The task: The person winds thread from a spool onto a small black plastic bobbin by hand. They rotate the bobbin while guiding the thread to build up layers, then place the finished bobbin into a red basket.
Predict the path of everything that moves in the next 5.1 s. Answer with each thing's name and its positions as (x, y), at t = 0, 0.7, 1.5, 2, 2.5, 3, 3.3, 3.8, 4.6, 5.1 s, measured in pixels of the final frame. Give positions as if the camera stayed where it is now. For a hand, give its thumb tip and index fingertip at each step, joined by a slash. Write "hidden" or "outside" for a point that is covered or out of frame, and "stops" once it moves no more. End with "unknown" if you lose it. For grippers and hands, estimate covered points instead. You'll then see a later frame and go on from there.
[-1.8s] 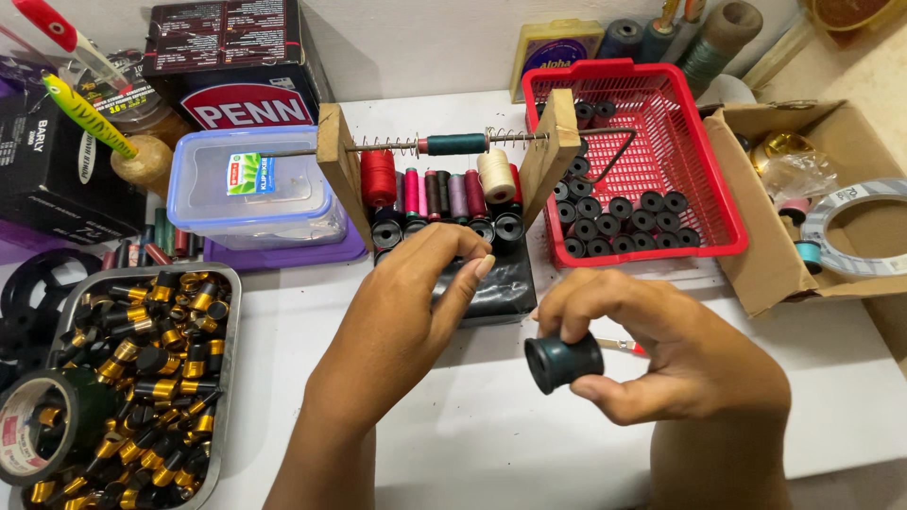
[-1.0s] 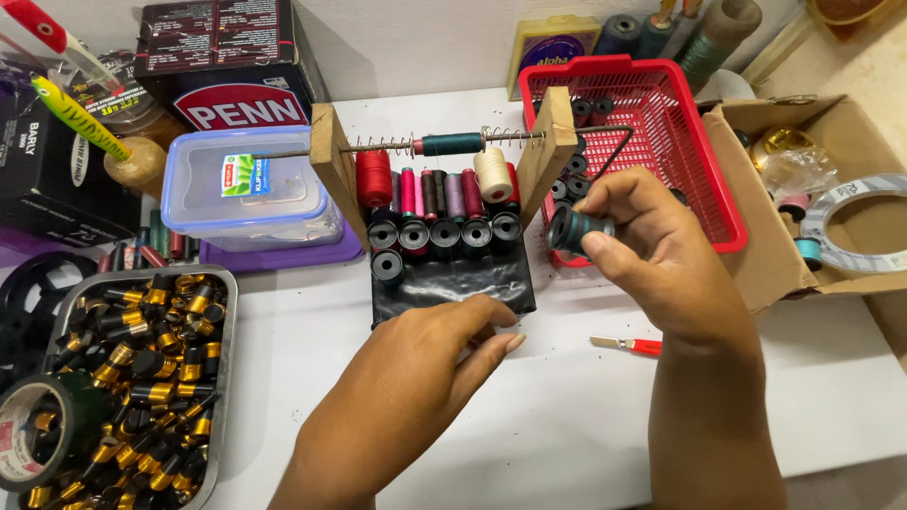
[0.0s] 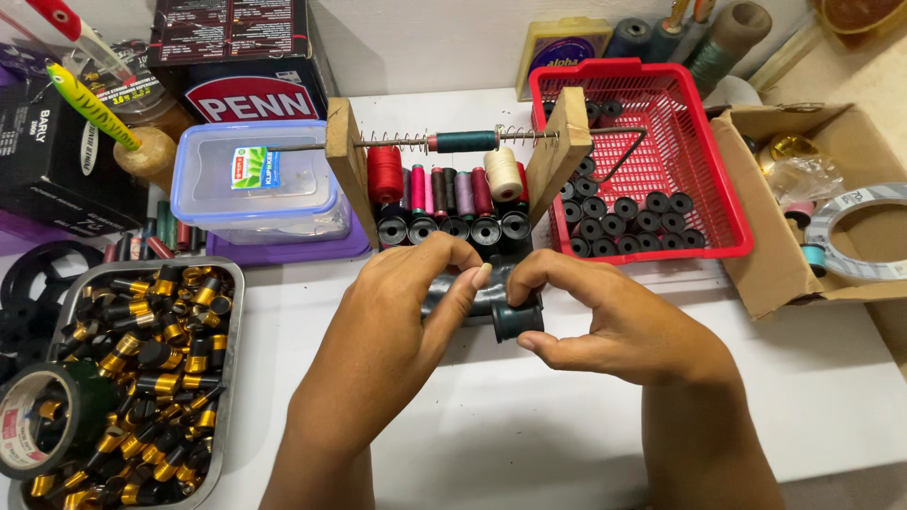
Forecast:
small black bobbin with teal thread: (519, 317) (575, 360) (584, 245) (536, 277) (531, 300) (555, 281) (570, 244) (557, 231) (553, 238) (548, 231)
left hand: (480, 278)/(478, 282) (511, 283)/(498, 300) (537, 384)/(534, 346) (504, 331)/(497, 337) (491, 264)/(487, 269) (515, 264)/(510, 278) (525, 274)/(535, 245) (518, 274)/(531, 214) (512, 277)/(530, 219) (510, 278)/(521, 217)
right hand: (525, 341)/(516, 306) (581, 390)/(581, 344) (592, 255)/(588, 225) (542, 302)/(540, 267) (533, 325)/(530, 291) (559, 308)/(562, 270) (570, 271)/(576, 218) (562, 254)/(549, 216) (540, 260)/(552, 223) (546, 247)/(536, 207)

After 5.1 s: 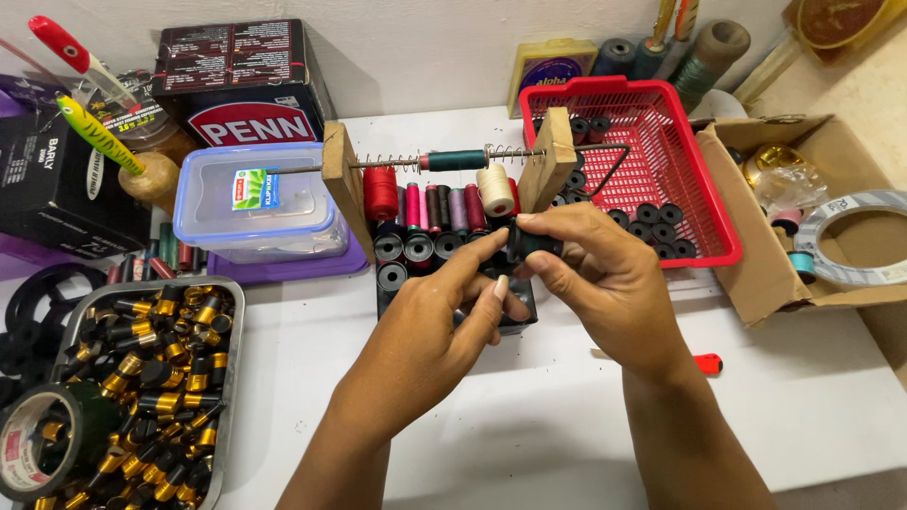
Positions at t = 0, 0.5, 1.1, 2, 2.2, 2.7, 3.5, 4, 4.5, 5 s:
small black bobbin with teal thread: (536, 245) (537, 248) (535, 246) (531, 245) (534, 245) (535, 247) (528, 245) (524, 250) (519, 246) (513, 249)
left hand: (500, 291)/(510, 233) (497, 294)/(518, 242) (499, 294)/(511, 229) (498, 294)/(506, 217) (497, 298)/(509, 217) (498, 303)/(511, 212) (501, 297)/(504, 215) (501, 299)/(504, 215) (502, 295)/(501, 212) (497, 275)/(498, 225)

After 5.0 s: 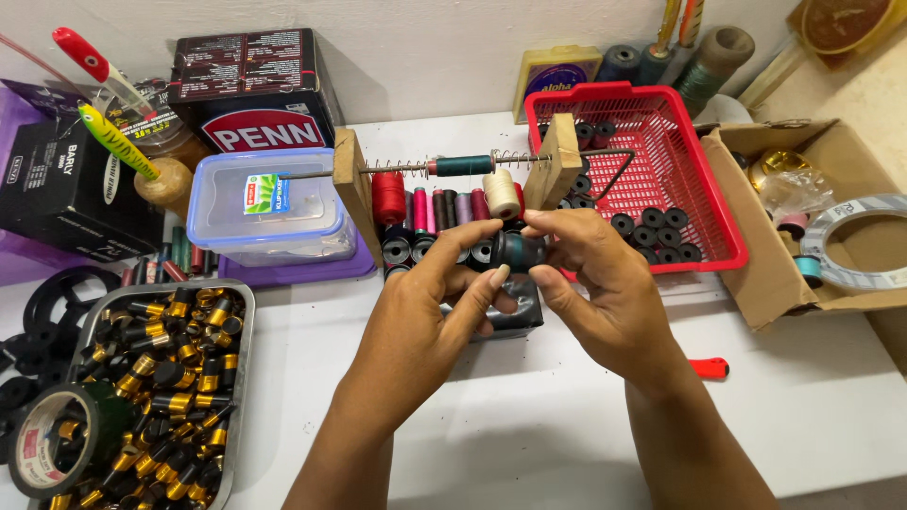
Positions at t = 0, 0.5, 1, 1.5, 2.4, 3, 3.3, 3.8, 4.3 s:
small black bobbin with teal thread: (520, 252) (524, 256) (521, 259) (527, 265) (538, 263) (580, 220) (571, 226) (525, 288) (532, 315)
left hand: (504, 278)/(505, 229) (506, 285)/(507, 233) (504, 286)/(509, 232) (502, 297)/(515, 239) (498, 285)/(505, 259) (521, 326)/(514, 327) (518, 336)/(513, 338) (485, 286)/(484, 286) (481, 263)/(480, 268)
right hand: (541, 270)/(533, 221) (532, 278)/(519, 238) (527, 278)/(523, 229) (537, 290)/(530, 232) (548, 290)/(547, 236) (603, 207)/(576, 198) (592, 213)/(567, 204) (535, 307)/(522, 275) (547, 337)/(529, 301)

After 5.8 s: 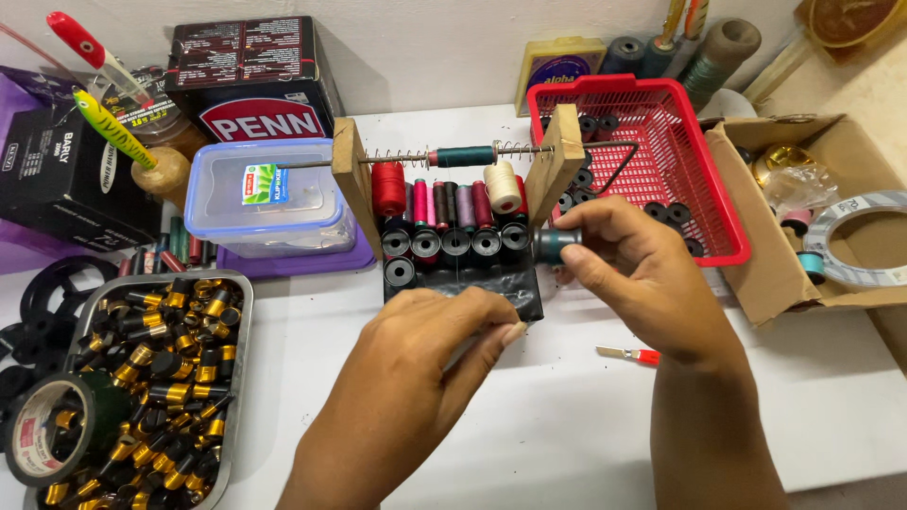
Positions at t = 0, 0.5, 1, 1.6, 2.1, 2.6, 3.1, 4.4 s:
small black bobbin with teal thread: (557, 245) (530, 274) (522, 293) (532, 306) (609, 385) (687, 280) (642, 208) (535, 323)
left hand: (512, 333)/(509, 339) (467, 273)/(473, 269) (463, 247)/(468, 250) (464, 240)/(466, 243) (480, 255)/(483, 272) (528, 313)/(526, 259) (536, 359)/(533, 329) (463, 252)/(468, 258)
right hand: (570, 253)/(563, 230) (542, 289)/(532, 263) (534, 315)/(522, 283) (548, 329)/(537, 296) (647, 412)/(628, 373) (732, 300)/(718, 250) (672, 207)/(666, 185) (548, 347)/(541, 318)

